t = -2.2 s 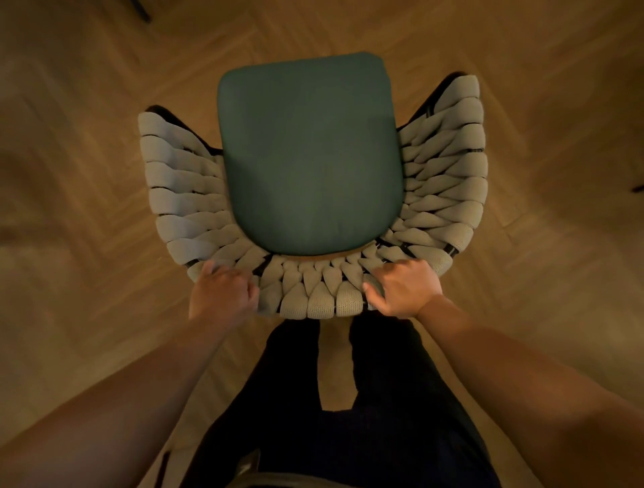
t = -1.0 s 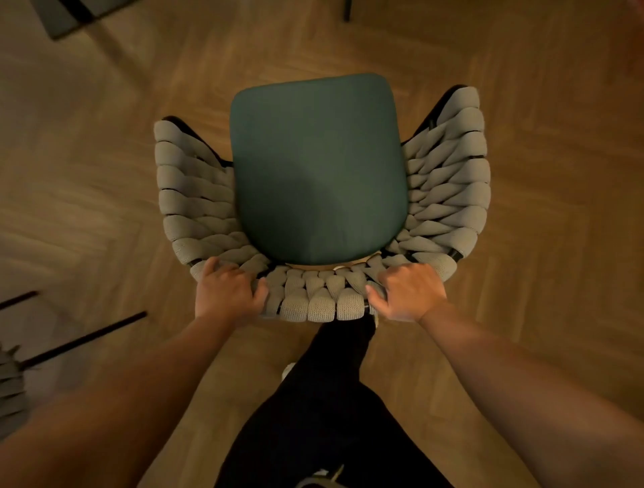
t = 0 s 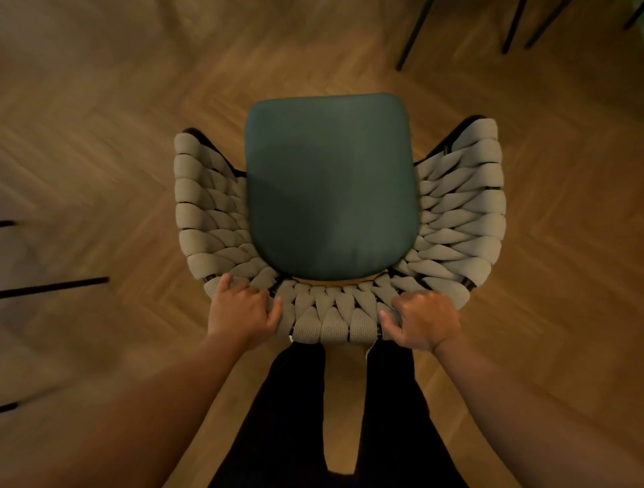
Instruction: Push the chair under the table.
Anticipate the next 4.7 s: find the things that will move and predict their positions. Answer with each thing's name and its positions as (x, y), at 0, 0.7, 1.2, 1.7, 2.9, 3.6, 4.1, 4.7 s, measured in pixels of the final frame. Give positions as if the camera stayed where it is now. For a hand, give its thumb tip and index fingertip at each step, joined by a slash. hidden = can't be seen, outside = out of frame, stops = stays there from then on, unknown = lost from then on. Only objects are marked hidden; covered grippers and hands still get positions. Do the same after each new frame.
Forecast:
woven chair with green seat: (335, 211) (355, 197) (356, 175) (362, 121) outside outside outside outside
left hand: (280, 296)/(258, 314) (309, 286)/(288, 298) (305, 260)/(282, 273) (309, 204)/(292, 219) (296, 49)/(283, 70) outside outside outside
right hand: (382, 310)/(406, 318) (406, 283)/(434, 295) (406, 257)/(437, 270) (418, 189)/(448, 202) (398, 29)/(424, 39) outside outside outside

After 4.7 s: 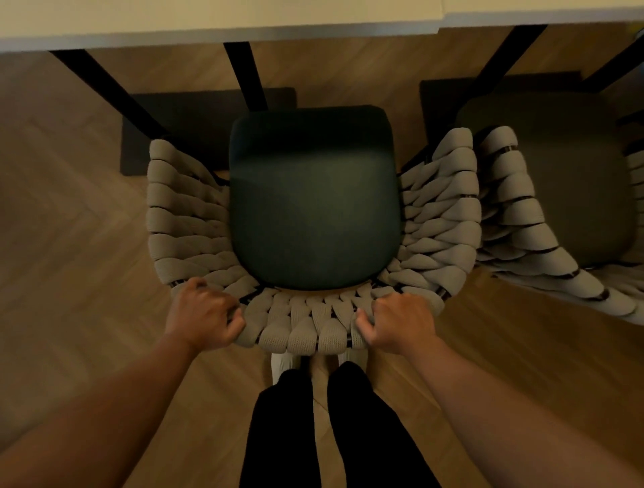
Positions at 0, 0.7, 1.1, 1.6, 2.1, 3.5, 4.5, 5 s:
woven chair with green seat: (315, 219) (305, 219) (305, 221) (313, 237) (313, 237) hidden hidden hidden
left hand: (241, 306)/(225, 319) (229, 304)/(213, 314) (238, 303)/(216, 318) (241, 387)/(243, 381) outside outside outside outside
right hand: (359, 309)/(387, 326) (346, 312)/(372, 334) (344, 310)/(366, 328) (352, 378)/(353, 364) (336, 440)/(342, 435) outside outside outside

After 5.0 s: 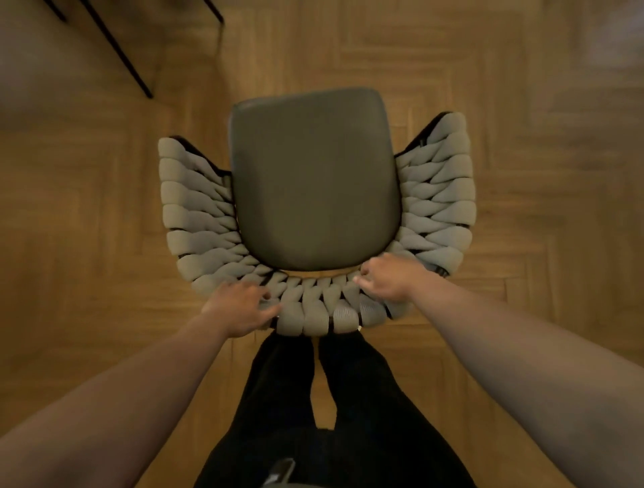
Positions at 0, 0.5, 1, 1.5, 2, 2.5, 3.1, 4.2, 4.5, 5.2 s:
woven chair with gray seat: (317, 201) (315, 204) (343, 232) (363, 262) (373, 301) (373, 307) (371, 310) (340, 445) stops
left hand: (283, 301)/(269, 294) (277, 300)/(251, 312) (273, 329)/(242, 329) (271, 350)/(248, 332) (265, 363)/(244, 339) (273, 296)/(298, 261) (273, 283)/(287, 237) (344, 402)/(395, 398) (314, 405)/(346, 396) (269, 456)/(287, 405)
right hand: (354, 276)/(371, 284) (357, 290)/(363, 282) (345, 349)/(367, 371) (338, 408)/(347, 448) (311, 448)/(303, 482) outside outside outside outside outside

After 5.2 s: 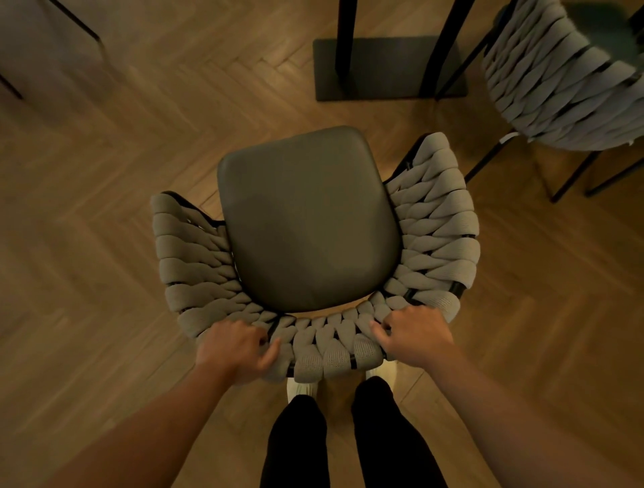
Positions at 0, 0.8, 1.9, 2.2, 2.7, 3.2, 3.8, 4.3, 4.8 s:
woven chair with gray seat: (314, 244) (357, 244) (421, 133) (419, 106) (418, 64) (418, 43) (420, 23) stops
left hand: (281, 336)/(257, 346) (317, 320)/(285, 331) (379, 190)/(349, 207) (381, 159)/(351, 178) (372, 115)/(348, 131) (372, 88)/(348, 106) (377, 63)/(353, 91) (384, 72)/(359, 101) (375, 68)/(349, 105)
right hand: (370, 317)/(397, 339) (408, 319)/(437, 349) (461, 193)/(486, 218) (461, 160)/(482, 184) (454, 114)/(476, 131) (451, 89)/(472, 111) (450, 70)/(474, 86) (456, 64)/(474, 98) (448, 72)/(472, 93)

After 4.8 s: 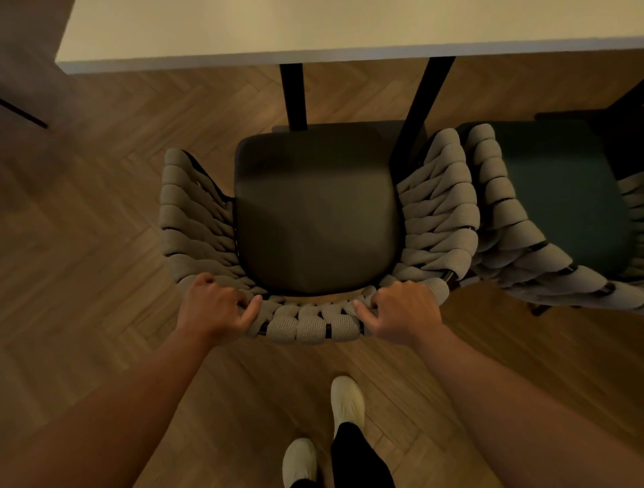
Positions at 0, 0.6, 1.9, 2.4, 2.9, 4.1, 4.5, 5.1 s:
woven chair with gray seat: (319, 226) (315, 227) (340, 186) (340, 186) (340, 186) hidden hidden hidden
left hand: (260, 289)/(242, 310) (243, 293)/(236, 307) outside outside outside outside outside outside
right hand: (355, 298)/(391, 320) (337, 305)/(365, 329) (220, 417)/(235, 437) outside outside outside outside outside

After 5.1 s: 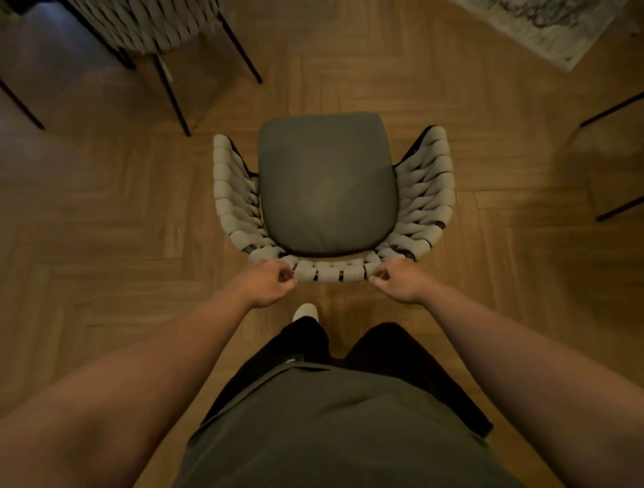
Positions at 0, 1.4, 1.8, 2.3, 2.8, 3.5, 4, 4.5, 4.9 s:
woven chair with gray seat: (330, 196) (338, 216) (349, 230) (358, 249) (361, 290) (362, 323) (359, 339) (361, 334) (346, 347)
left hand: (295, 281)/(291, 279) (308, 292)/(286, 279) (298, 309)/(296, 290) (280, 324)/(273, 299) (244, 335)/(261, 310) (229, 317)/(260, 308) (235, 305)/(270, 315) (235, 306)/(281, 312) (230, 290)/(272, 306)
right hand: (370, 278)/(373, 284) (344, 296)/(368, 288) (336, 321)/(363, 323) (310, 346)/(341, 356) (263, 374)/(290, 389) (228, 359)/(244, 386) (222, 340)/(264, 361) (223, 341)/(263, 366) (213, 322)/(239, 357)

